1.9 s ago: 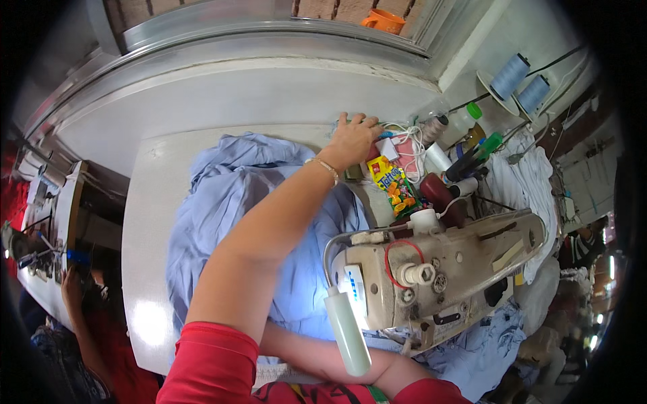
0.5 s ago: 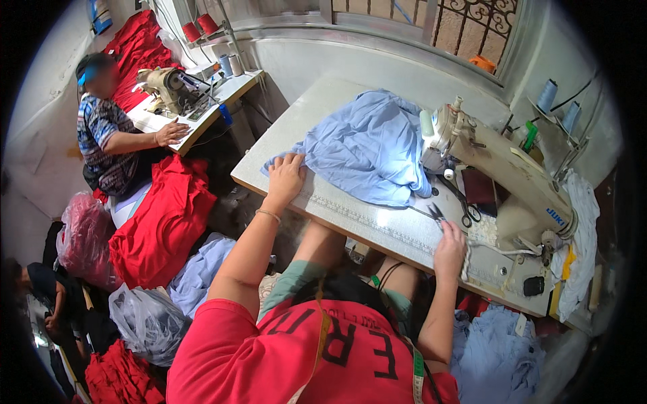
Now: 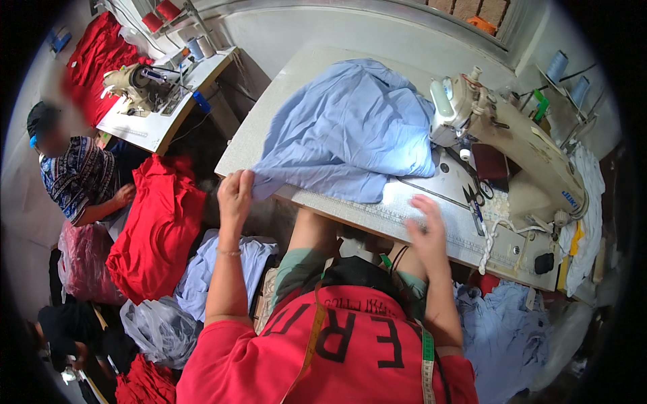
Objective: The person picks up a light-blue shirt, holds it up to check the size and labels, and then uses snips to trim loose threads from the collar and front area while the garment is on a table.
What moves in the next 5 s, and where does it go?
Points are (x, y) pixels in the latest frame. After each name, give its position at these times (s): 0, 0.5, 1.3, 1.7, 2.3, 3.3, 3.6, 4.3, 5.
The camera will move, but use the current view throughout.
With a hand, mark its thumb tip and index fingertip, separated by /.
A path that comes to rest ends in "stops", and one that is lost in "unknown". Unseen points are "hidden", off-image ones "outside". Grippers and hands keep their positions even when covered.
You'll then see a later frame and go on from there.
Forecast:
light-blue shirt: (349, 133) (332, 172) (334, 177) (340, 200) (290, 139) (325, 161) (320, 170) (336, 175) (327, 173)
left hand: (248, 173)/(248, 179) (276, 201)/(269, 182) (294, 144)/(290, 138) (342, 281)/(350, 270) (134, 101)/(143, 98) (380, 258)/(381, 248) (316, 216)/(320, 210) (338, 196)/(339, 172) (298, 144)/(301, 135)
right hand: (407, 223)/(412, 200) (347, 273)/(337, 262) (363, 132)/(372, 105) (359, 103)/(349, 107) outside (378, 220)/(372, 205) (402, 220)/(390, 200) (353, 163)/(356, 147) (393, 219)/(402, 213)

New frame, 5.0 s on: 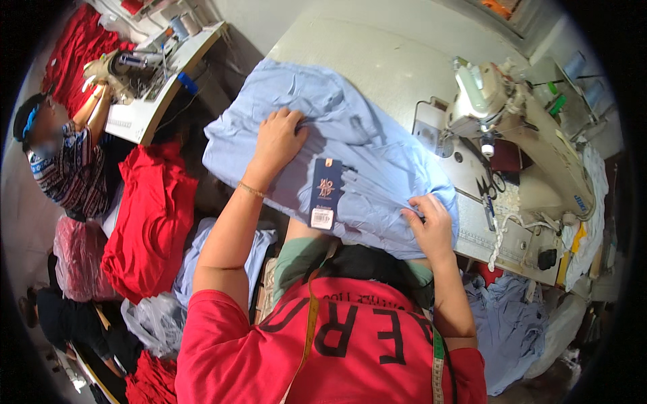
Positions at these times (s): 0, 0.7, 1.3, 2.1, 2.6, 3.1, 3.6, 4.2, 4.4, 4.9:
light-blue shirt: (329, 157) (280, 171) (268, 187) (299, 166) (199, 232) (198, 324) (379, 374) (353, 304) (394, 265) (402, 338)
left hand: (297, 129)/(300, 118) (230, 88)/(227, 86) (275, 118)/(277, 118) (313, 208)/(314, 201) (33, 131)/(42, 92) unknown
right hand: (403, 211)/(413, 205) (352, 214)/(356, 208) (292, 165)/(290, 106) (357, 81)/(359, 51) (346, 220)/(341, 200) (507, 266)/(497, 182) unknown

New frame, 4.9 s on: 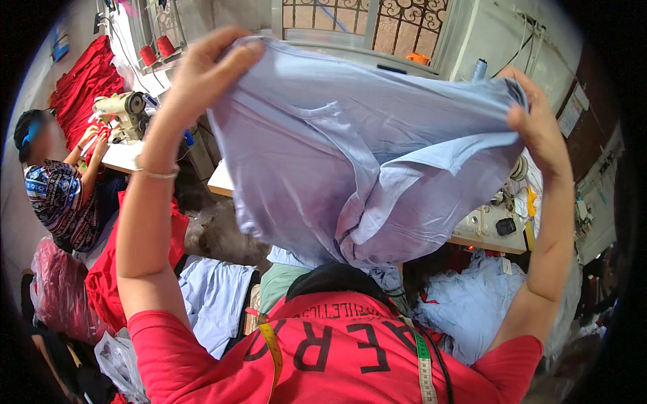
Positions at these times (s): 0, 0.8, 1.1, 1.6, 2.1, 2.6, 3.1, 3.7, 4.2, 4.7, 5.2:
light-blue shirt: (359, 157) (374, 160) (349, 219) (341, 197) (355, 197) (354, 200) (351, 200) (344, 201) stops
left hand: (261, 53)/(260, 48) (201, 51)/(192, 39) (293, 146)/(288, 142) (296, 151)/(292, 150) (343, 206)/(342, 189) (343, 206)/(341, 191) (337, 183)/(337, 177) (338, 182)/(338, 178) (340, 180)/(338, 177) (340, 181)/(339, 176) (340, 183)/(344, 174)
right hand: (506, 119)/(498, 97) (521, 149)/(512, 138) (420, 173)/(424, 178) (398, 183)/(401, 174) (374, 195)/(375, 189) (402, 177)/(400, 184) (377, 190)/(380, 185) (356, 178)/(358, 178) (355, 176)/(358, 176) (355, 176)/(353, 172) (356, 179)/(350, 176)

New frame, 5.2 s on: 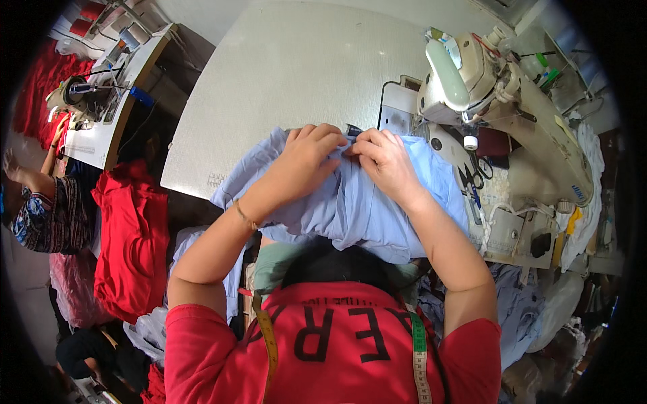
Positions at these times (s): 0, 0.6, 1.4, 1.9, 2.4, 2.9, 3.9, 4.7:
light-blue shirt: (344, 197) (335, 191) (339, 190) (336, 188) (337, 184) (342, 178) (336, 185) (342, 186)
left hand: (336, 168)/(343, 153) (349, 254)/(358, 223) (355, 263)/(362, 228) (359, 247)/(357, 206) (359, 247)/(360, 210) (360, 235)/(354, 208) (361, 230)/(356, 198) (359, 237)/(360, 212)
right hand: (362, 157)/(353, 154) (361, 156)/(353, 152) (362, 155)/(352, 151) (363, 156)/(352, 152) (364, 156)/(353, 153) (366, 155)/(353, 151) (364, 153)/(359, 140) (357, 151)/(359, 150)

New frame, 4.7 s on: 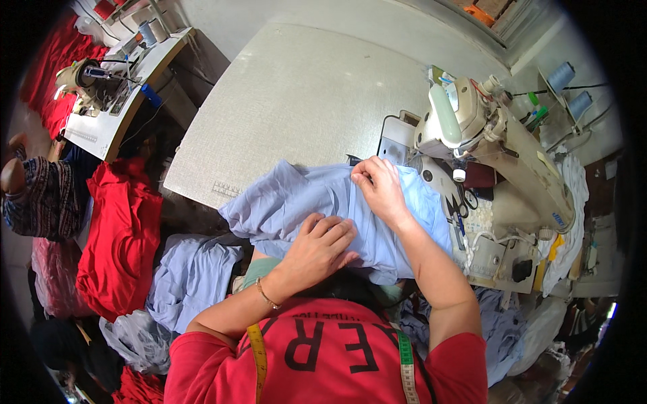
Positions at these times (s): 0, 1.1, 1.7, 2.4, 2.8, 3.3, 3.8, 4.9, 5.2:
light-blue shirt: (339, 207) (347, 215) (327, 220) (294, 302) (339, 206) (341, 233) (344, 217) (358, 231) (367, 234)
left hand: (351, 255)/(355, 232) (341, 230)/(341, 208) (245, 174)/(241, 172) (66, 168)/(43, 136) unknown
right hand: (355, 177)/(357, 175) (356, 177)/(356, 172) (400, 199)/(395, 168) unknown

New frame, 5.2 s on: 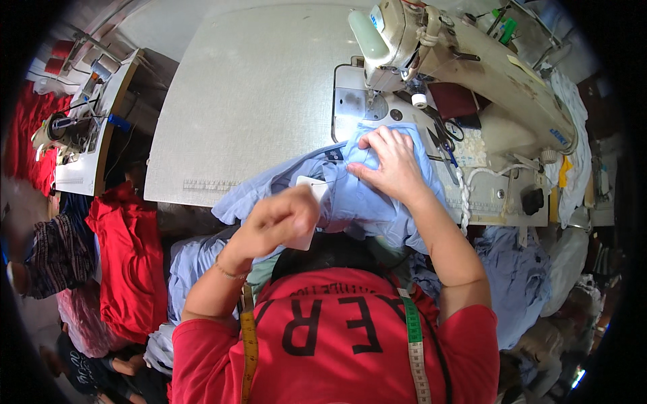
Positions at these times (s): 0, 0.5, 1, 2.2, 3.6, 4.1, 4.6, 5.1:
thread snips on a white cord: (443, 149) (443, 149) (443, 149) (443, 149) (360, 180) (346, 174) (342, 173) (353, 167)
left hand: (307, 221)/(303, 231) (357, 202)/(356, 193) (316, 161)/(324, 167) (330, 171)/(328, 168) (317, 167)/(319, 163) (318, 167)/(320, 162) (318, 167)/(320, 162) (313, 163)/(319, 164)
right hand: (353, 169)/(365, 148) (354, 168)/(365, 146) (368, 178)/(359, 173) (340, 168)/(323, 149) (372, 189)/(373, 176) (347, 182)/(358, 175) (347, 180)/(356, 176) (357, 173)/(364, 166)

